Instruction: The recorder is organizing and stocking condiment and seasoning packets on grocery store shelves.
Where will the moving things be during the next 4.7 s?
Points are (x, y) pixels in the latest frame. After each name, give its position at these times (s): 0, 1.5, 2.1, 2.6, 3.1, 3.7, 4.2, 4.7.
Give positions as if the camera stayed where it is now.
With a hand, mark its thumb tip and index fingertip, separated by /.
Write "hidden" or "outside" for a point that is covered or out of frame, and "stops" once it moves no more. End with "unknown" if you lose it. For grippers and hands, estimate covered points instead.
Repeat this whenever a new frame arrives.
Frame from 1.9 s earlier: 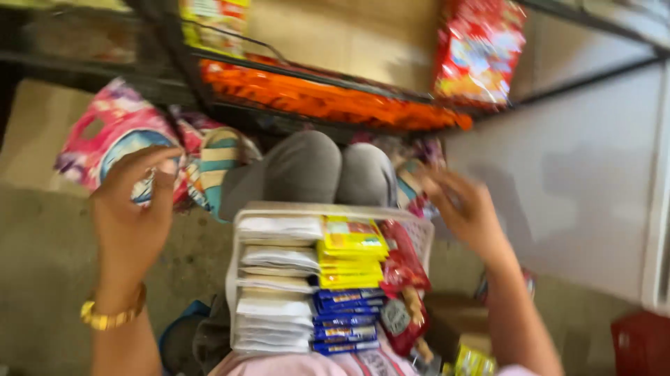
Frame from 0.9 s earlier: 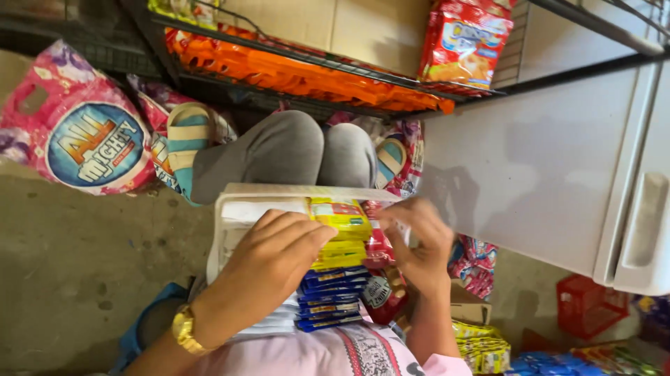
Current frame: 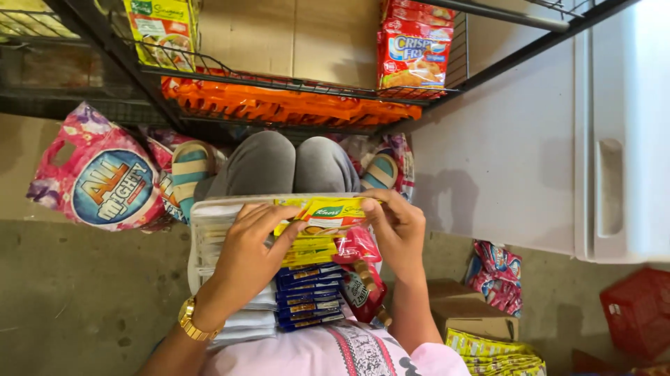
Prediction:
white plastic basket: (285, 269) (288, 261) (285, 258) (295, 267) (287, 271) (311, 268) stops
yellow Knorr seasoning packet: (325, 212) (307, 221) stops
left hand: (302, 228)/(297, 213) (201, 259)/(188, 231) (195, 251)/(193, 244) (208, 256)/(206, 257) (182, 247)/(176, 253) (274, 233)/(270, 225) (332, 275)/(341, 248) (339, 265)/(330, 228)
right hand: (367, 201)/(365, 198) (387, 240)/(380, 230) (378, 227)/(379, 245) (391, 238)/(396, 258) (386, 237)/(386, 254) (395, 234)/(398, 222) (374, 259)/(365, 241) (373, 231)/(378, 223)

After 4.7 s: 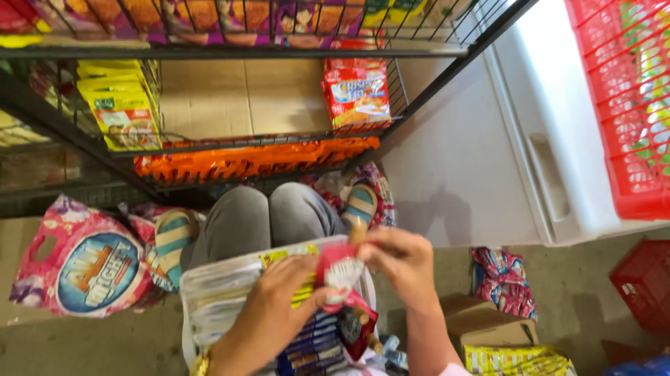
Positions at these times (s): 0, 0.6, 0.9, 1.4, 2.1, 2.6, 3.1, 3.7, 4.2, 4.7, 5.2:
red Heinz ketchup pouch: (339, 275) (364, 186) outside outside outside outside (409, 2) (406, 3) (421, 5) hidden hidden
red Heinz ketchup pouch: hidden (348, 313) (348, 313) (348, 313) (348, 313) (348, 313) (348, 313) (348, 313) (348, 313) (348, 313) (362, 310)
left hand: (330, 293)/(316, 259) (342, 196)/(348, 164) outside outside outside outside outside outside outside (356, 220)/(369, 205) (349, 320)/(358, 300)
right hand: (359, 254)/(362, 246) (393, 173)/(397, 162) outside outside outside outside outside outside outside (396, 216)/(390, 209) (374, 305)/(370, 298)

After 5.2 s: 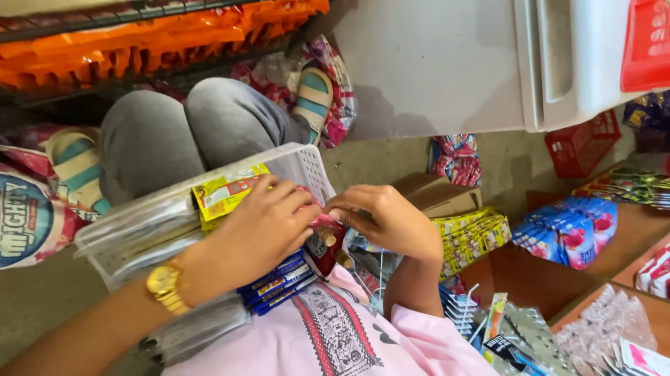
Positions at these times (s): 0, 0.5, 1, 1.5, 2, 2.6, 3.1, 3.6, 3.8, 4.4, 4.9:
red Heinz ketchup pouch: (322, 222) (318, 190) (316, 192) (307, 201) (315, 171) (311, 171) outside outside outside outside outside
left hand: (309, 235)/(317, 212) (301, 190)/(309, 181) (300, 157)/(291, 175) (291, 158)/(288, 180) (307, 191)/(297, 159) (292, 172)/(290, 153) unknown
right hand: (335, 215)/(330, 207) (329, 213)/(324, 171) (329, 183)/(325, 176) (332, 181)/(323, 193) (343, 159)/(329, 156) (355, 150)/(349, 139) outside outside outside outside outside

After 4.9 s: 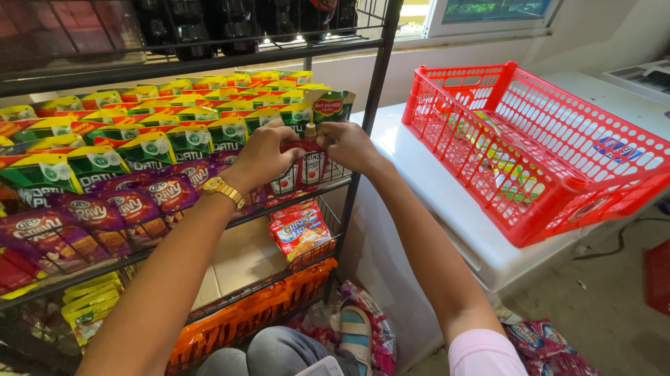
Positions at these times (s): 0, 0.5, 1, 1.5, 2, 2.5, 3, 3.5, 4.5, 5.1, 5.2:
purple gravy packet: (225, 180) (225, 180) (225, 180) (237, 193) (208, 186) (206, 194) (207, 196) (205, 196) (196, 191) (198, 197) (200, 196)
purple gravy packet: (196, 180) (196, 180) (179, 191) (162, 204) hidden hidden hidden hidden (162, 211) stops
left hand: (303, 152)/(296, 143) (299, 156)/(298, 146) (278, 143)/(267, 124) (234, 179)/(226, 175) (194, 169)/(194, 165) (189, 178)/(193, 172) (188, 183)/(189, 177) (182, 185)/(189, 165) (161, 186)/(170, 182) (157, 187)/(161, 186) (158, 187)/(164, 189)
right hand: (326, 144)/(318, 137) (320, 145)/(315, 141) (316, 145)/(316, 144) (312, 145)/(314, 142) (272, 131)/(266, 124) (234, 166)/(228, 153) (229, 159)/(217, 156) (221, 157)/(211, 155) (208, 160)/(206, 155) (211, 169)/(209, 162) (209, 172)/(210, 165)

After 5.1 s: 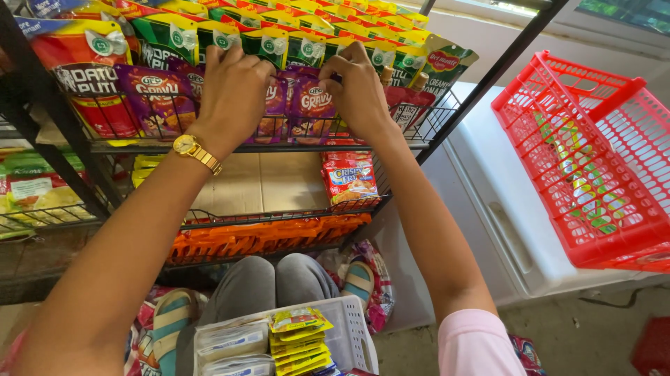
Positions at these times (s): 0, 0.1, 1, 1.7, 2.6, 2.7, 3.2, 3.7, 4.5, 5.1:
red Heinz ketchup pouch: hidden hidden hidden hidden outside outside outside (361, 365) (371, 339) (359, 328)
purple gravy packet: (313, 108) (313, 108) (306, 108) (307, 106) (302, 102) (299, 104) hidden hidden hidden hidden
left hand: (264, 79)/(267, 80) (265, 80)/(267, 84) (266, 81)/(266, 79) (260, 91)/(277, 84) (261, 87)/(273, 74) (265, 93)/(272, 77) (302, 229)/(309, 222) (349, 364)/(355, 357) (366, 354)/(366, 318) (354, 349)/(349, 329)
right hand: (324, 83)/(326, 74) (318, 85)/(323, 78) (304, 82)/(307, 76) (310, 76)/(311, 75) (311, 85)/(314, 64) (314, 91)/(316, 70) (342, 205)/(341, 198) (399, 372)/(373, 356) (389, 323)/(388, 319) (401, 301)/(383, 301)

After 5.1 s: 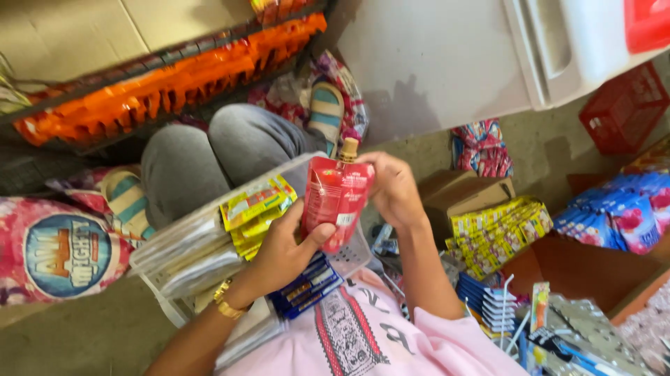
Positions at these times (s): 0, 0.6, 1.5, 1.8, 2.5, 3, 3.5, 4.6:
red Heinz ketchup pouch: (335, 204) (325, 243) outside outside outside outside outside outside
left hand: (332, 229)/(324, 205) (316, 218)/(335, 219) outside outside outside outside outside outside
right hand: (384, 161)/(362, 164) (356, 213)/(352, 204) outside outside outside outside outside outside

